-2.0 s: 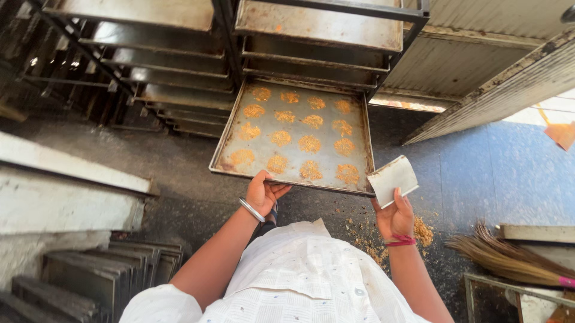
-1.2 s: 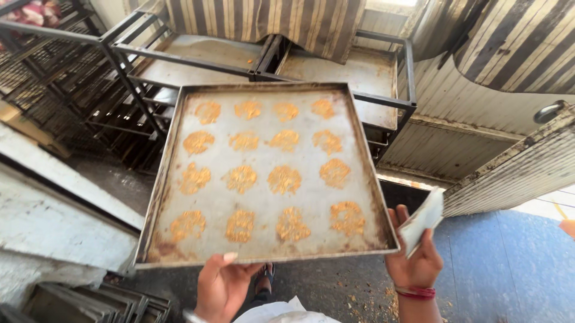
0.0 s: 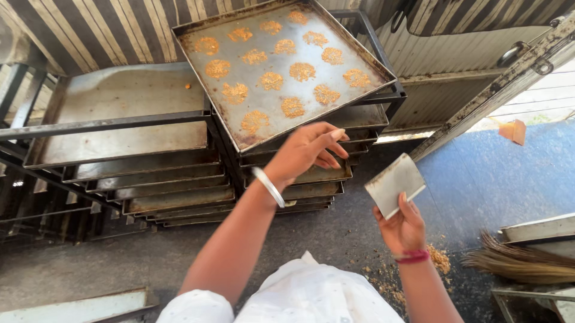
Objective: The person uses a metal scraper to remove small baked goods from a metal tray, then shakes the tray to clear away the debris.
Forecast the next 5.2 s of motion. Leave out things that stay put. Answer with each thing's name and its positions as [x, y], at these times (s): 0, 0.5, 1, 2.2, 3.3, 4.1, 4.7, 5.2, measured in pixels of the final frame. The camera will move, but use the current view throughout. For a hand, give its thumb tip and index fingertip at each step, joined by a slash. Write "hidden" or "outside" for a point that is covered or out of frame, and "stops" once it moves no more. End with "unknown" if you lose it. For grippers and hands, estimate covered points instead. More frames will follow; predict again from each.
metal baking tray with orange crumb patches: [279, 69] [279, 69] [279, 69] [297, 76] [297, 84] [294, 77] stops
flat metal scraper: [395, 185] [421, 85] [431, 51] [394, 94] [383, 88] [362, 65] [331, 43] [338, 54]
left hand: [337, 130]/[345, 139] [320, 91]/[307, 93] [346, 51]/[325, 66] [227, 50]/[188, 33] [232, 63]/[200, 55] [229, 63]/[196, 53] [240, 63]/[203, 53] [235, 56]/[190, 46]
right hand: [404, 195]/[394, 187] [427, 95]/[421, 87] [442, 58]/[432, 52] [418, 89]/[398, 89] [397, 83]/[391, 86] [378, 62]/[367, 60] [344, 44]/[337, 39] [347, 60]/[343, 48]

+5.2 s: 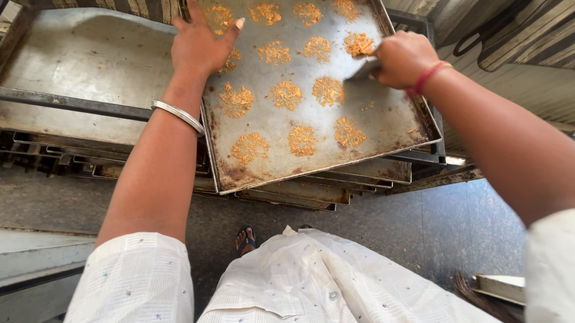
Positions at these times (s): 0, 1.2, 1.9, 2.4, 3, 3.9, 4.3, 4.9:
flat metal scraper: [365, 68] [351, 29] [350, 24] [318, 36] [324, 53] [325, 34] outside [308, 15]
left hand: [240, 27]/outside [238, 20]/outside [235, 22]/outside [233, 16]/outside [237, 19]/[189, 1] [235, 29]/[186, 3] [240, 29]/outside [236, 28]/outside
right hand: [373, 80]/[373, 63] [363, 42]/[375, 27] [357, 34]/[374, 16] [327, 47]/[325, 33] [333, 67]/[337, 46] [335, 45]/[337, 33] outside [320, 30]/[330, 12]

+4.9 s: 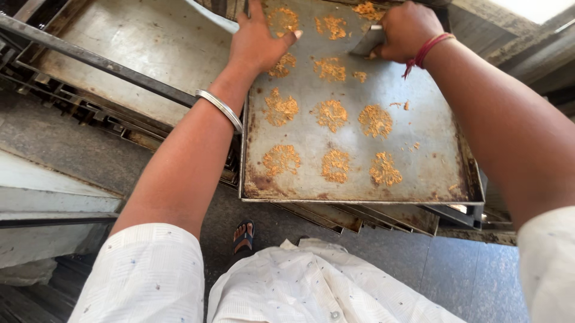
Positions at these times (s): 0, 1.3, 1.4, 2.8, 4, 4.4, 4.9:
flat metal scraper: [368, 40] [329, 41] [335, 56] [331, 79] [325, 34] [332, 12] [329, 32]
left hand: [295, 38]/outside [281, 34]/outside [282, 33]/outside [283, 38]/outside [284, 37]/outside stops
right hand: [375, 58]/[391, 43] [341, 51]/[349, 41] [345, 66]/[353, 58] [337, 90]/[334, 81] [338, 46]/[346, 36] [336, 30]/[350, 12] [335, 47]/[349, 28]

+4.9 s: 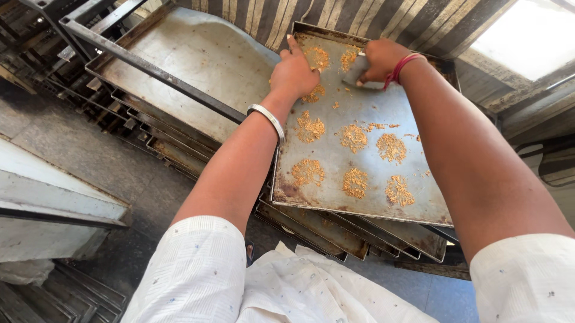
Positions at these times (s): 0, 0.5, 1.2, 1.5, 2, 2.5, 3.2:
flat metal scraper: [356, 69] [340, 53] [355, 38] [349, 70] [317, 63] [306, 42] [321, 61]
left hand: [317, 72]/[283, 36] [316, 70]/[284, 35] [316, 69]/[279, 28] [316, 64]/[280, 31] [305, 31]/[286, 40] [292, 27]/[289, 39] [313, 32]/[286, 37]
right hand: [360, 83]/[374, 68] [346, 69]/[359, 55] [359, 51]/[368, 37] [354, 85]/[368, 66] [326, 76]/[327, 66] [313, 56]/[323, 43] [333, 70]/[338, 59]

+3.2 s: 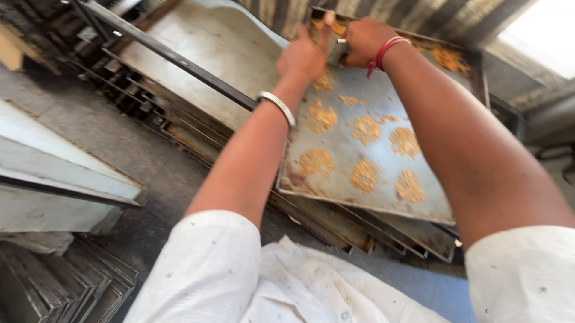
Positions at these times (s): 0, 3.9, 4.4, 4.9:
flat metal scraper: [337, 51] [385, 159] [348, 150] [377, 202]
right hand: [348, 61]/[355, 50] [388, 164]/[392, 155] [362, 155]/[362, 151] [395, 207]/[390, 202]

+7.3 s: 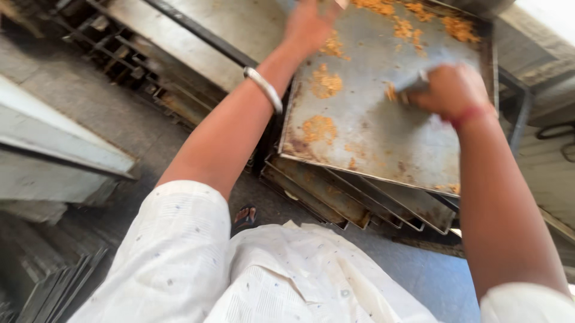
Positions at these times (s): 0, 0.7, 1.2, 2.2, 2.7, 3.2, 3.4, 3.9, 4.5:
metal baking tray with orange crumb patches: hidden [393, 97] [395, 94] [399, 92] [388, 84] [376, 70] [376, 69] [380, 74] [372, 71]
flat metal scraper: [410, 89] [315, 112] [303, 146] [310, 139] [315, 102] [319, 87] [314, 102] [304, 109] [311, 15]
right hand: [411, 97]/[431, 94] [324, 125]/[330, 115] [319, 155]/[319, 145] [321, 148]/[326, 130] [328, 115]/[325, 108] [329, 94]/[330, 88] [320, 108]/[321, 104] [315, 113]/[316, 106] [319, 24]/[323, 20]

